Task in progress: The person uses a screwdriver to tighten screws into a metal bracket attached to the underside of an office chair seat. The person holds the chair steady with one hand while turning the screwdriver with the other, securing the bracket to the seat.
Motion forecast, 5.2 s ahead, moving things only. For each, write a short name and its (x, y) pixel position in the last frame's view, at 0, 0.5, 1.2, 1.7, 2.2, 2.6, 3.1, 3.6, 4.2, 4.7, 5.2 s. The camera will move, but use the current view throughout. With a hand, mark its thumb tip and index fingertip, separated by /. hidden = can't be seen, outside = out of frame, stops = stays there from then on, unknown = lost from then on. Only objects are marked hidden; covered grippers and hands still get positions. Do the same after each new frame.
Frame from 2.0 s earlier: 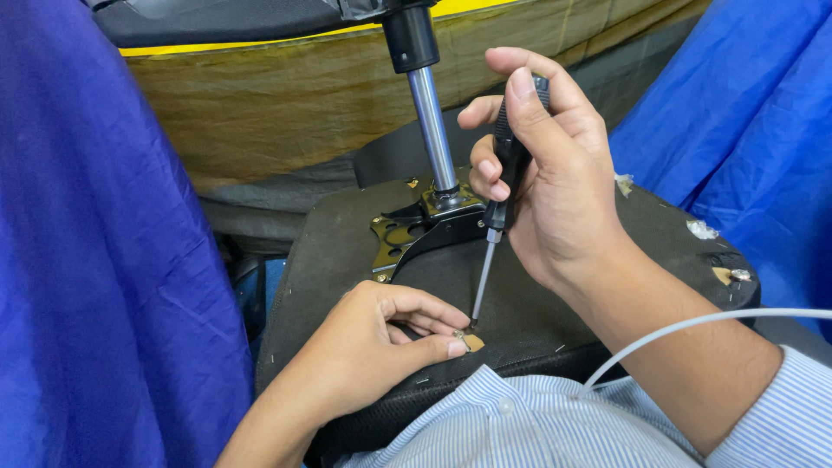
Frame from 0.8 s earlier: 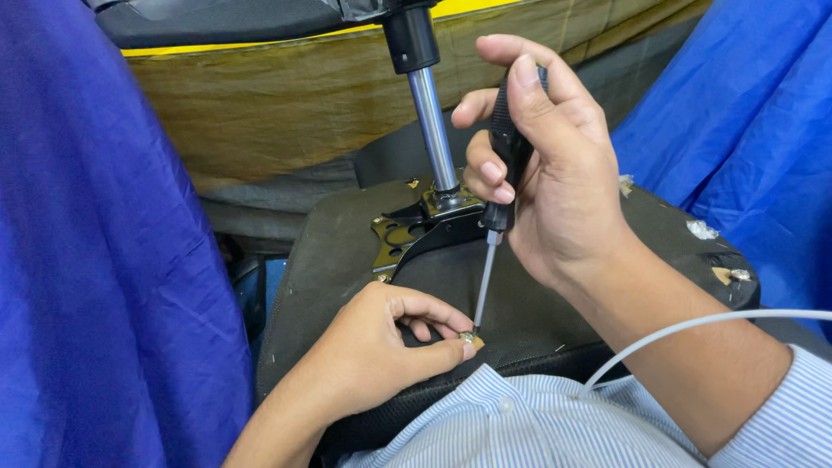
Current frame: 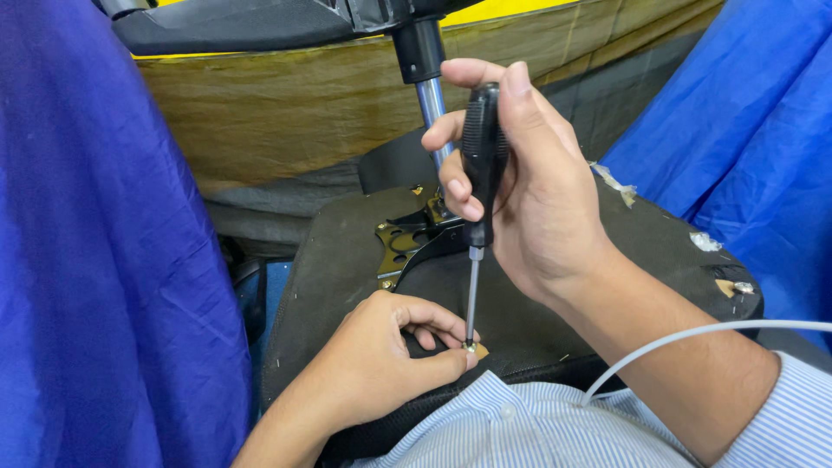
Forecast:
black-handled screwdriver: (480, 214) (464, 221) (435, 234) (435, 237) (437, 242) (426, 249) (429, 253) (439, 250) (449, 247) (441, 241) (443, 240)
small metal screw: (471, 348) (471, 348) (472, 347) (476, 348) (479, 348) (477, 350) (480, 350) stops
left hand: (473, 361)/(467, 350) (481, 360)/(475, 346) (478, 362)/(475, 342) (479, 359)/(484, 336) (476, 358)/(474, 339) (472, 357)/(477, 337) (476, 357)/(479, 333) (475, 358)/(478, 337) (452, 306)/(470, 301) (319, 214)/(409, 234) (382, 226)/(441, 256)
right hand: (513, 72)/(451, 74) (471, 86)/(425, 98) (407, 91)/(360, 136) (382, 109)/(350, 140) (377, 122)/(359, 152) (378, 111)/(345, 186) (356, 134)/(342, 187) (372, 79)/(363, 196) (385, 99)/(364, 166) (392, 92)/(381, 170) (381, 106)/(358, 179)

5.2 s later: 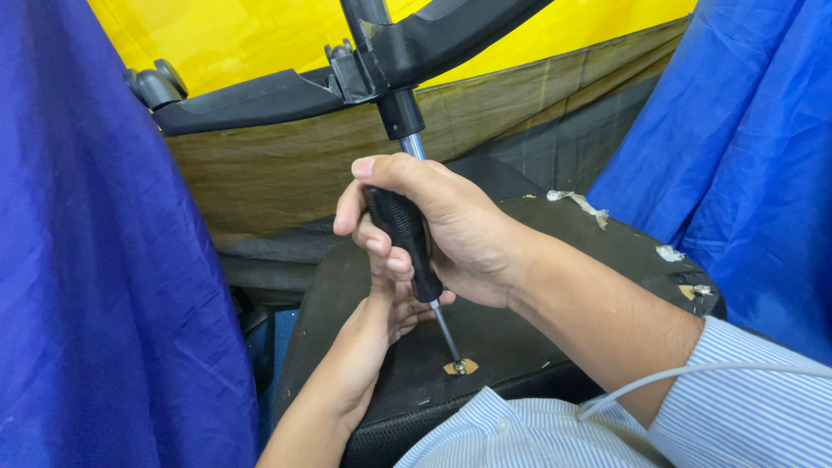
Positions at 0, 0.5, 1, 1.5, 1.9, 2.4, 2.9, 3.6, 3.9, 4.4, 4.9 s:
left hand: (377, 261)/(436, 285) (402, 272)/(444, 288) (425, 287)/(453, 299) (433, 297)/(452, 302) (430, 292)/(454, 301) (430, 294)/(452, 297) (428, 292)/(451, 293) (434, 296)/(453, 299) (443, 310)/(460, 310) (443, 336)/(470, 335) (434, 319)/(464, 313)
right hand: (363, 165)/(347, 224) (371, 161)/(352, 221) (376, 159)/(369, 198) (373, 143)/(362, 231) (371, 163)/(372, 192) (370, 157)/(357, 229) (387, 136)/(358, 205) (391, 155)/(372, 224) (374, 169)/(365, 226) (357, 194)/(382, 194) (371, 164)/(362, 198)

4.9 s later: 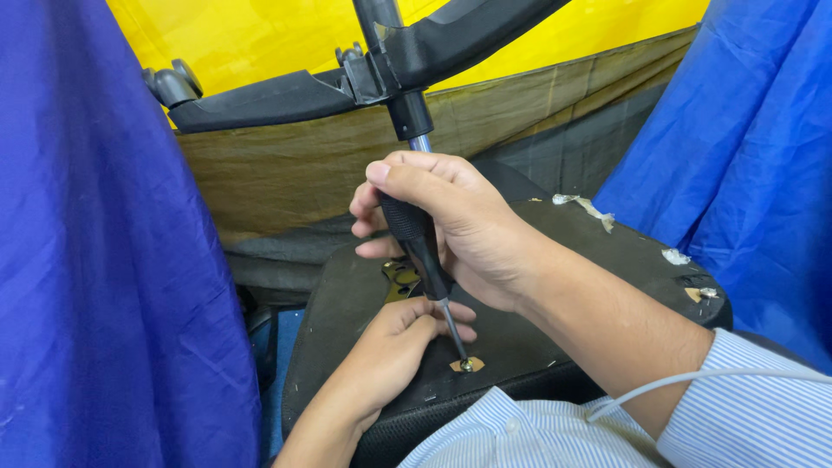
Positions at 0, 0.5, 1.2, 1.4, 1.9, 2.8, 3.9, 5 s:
left hand: (439, 320)/(469, 314) (431, 305)/(452, 297) (435, 306)/(459, 296) (432, 310)/(455, 299) (438, 316)/(460, 300) (438, 317)/(462, 306) (443, 319)/(467, 326) (443, 319)/(467, 323)
right hand: (384, 163)/(374, 197) (382, 164)/(359, 198) (382, 174)/(380, 187) (369, 183)/(386, 175) (389, 163)/(382, 195) (394, 156)/(386, 179) (389, 173)/(391, 181) (390, 164)/(377, 193)

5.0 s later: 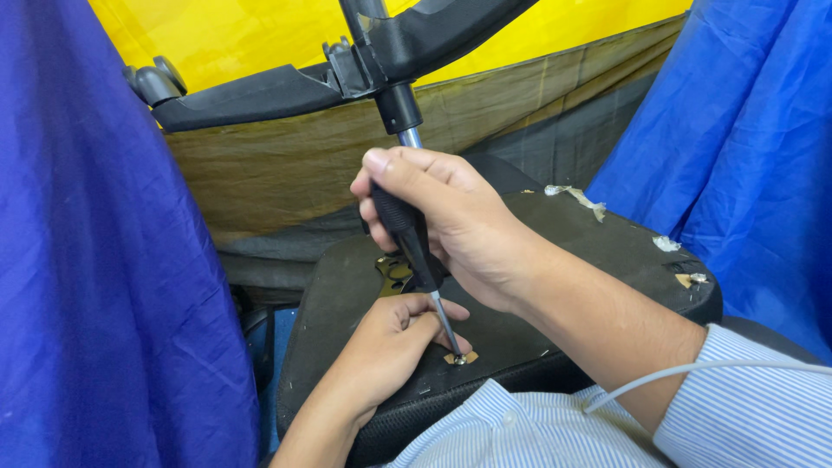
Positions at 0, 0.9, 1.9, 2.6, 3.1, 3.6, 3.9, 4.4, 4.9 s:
black-handled screwdriver: (421, 263) (426, 258) (429, 258) (423, 257) (416, 262) (415, 263) (440, 255) stops
right hand: (379, 159)/(368, 189) (395, 130)/(348, 176) (377, 145)/(370, 165) (389, 139)/(363, 177) (384, 140)/(345, 185) (380, 145)/(340, 180) (366, 171)/(394, 166) (373, 173)/(392, 173) (376, 182)/(394, 173)

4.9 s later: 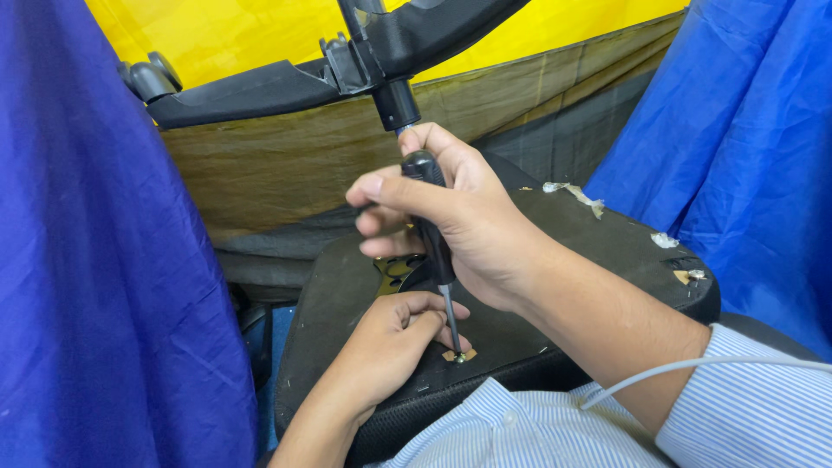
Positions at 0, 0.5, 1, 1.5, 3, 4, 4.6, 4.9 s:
right hand: (376, 178)/(394, 169) (370, 175)/(381, 176) (384, 171)/(387, 171) (390, 161)/(376, 176) (402, 141)/(368, 186) (407, 138)/(395, 187) (407, 144)/(379, 181) (401, 150)/(400, 206)

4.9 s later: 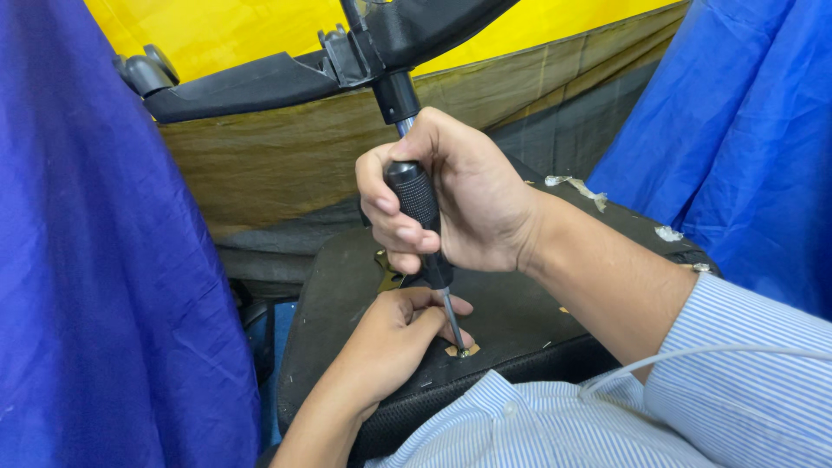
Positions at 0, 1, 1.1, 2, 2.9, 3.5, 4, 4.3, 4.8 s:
black-handled screwdriver: (432, 255) (443, 245) (439, 246) (426, 243) (445, 240) (441, 237) (425, 243) stops
right hand: (398, 141)/(397, 198) (419, 121)/(407, 177) (413, 130)/(400, 182) (365, 142)/(333, 168) (385, 103)/(418, 173) (411, 127)/(401, 161) (375, 154)/(307, 170) (357, 127)/(395, 189) (346, 125)/(396, 178)

